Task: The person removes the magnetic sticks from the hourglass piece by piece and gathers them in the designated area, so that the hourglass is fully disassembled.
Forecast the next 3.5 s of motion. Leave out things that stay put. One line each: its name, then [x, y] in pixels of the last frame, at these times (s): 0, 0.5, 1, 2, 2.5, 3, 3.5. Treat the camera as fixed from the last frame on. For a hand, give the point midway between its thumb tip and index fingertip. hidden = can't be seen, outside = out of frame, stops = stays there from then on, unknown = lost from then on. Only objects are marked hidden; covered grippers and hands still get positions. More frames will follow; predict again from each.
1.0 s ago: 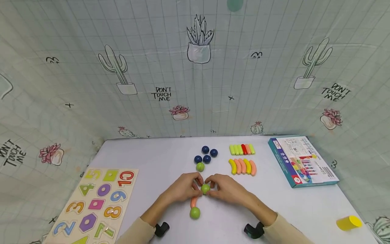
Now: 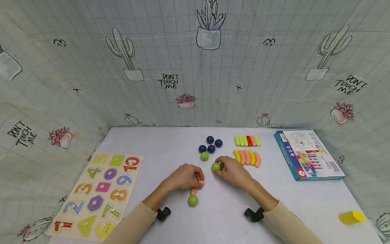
green magnetic ball: [216, 167] [213, 158] stops
curved pink magnetic stick: [194, 189] [195, 190] [196, 188] [206, 181] [208, 184] [211, 184] [221, 178]
green magnetic ball: [193, 201] [193, 201] [195, 200] [195, 191] [200, 185] [202, 185] [200, 183]
right hand: [216, 168] [215, 156] [215, 156] [209, 180] [209, 184] [211, 185] [221, 179]

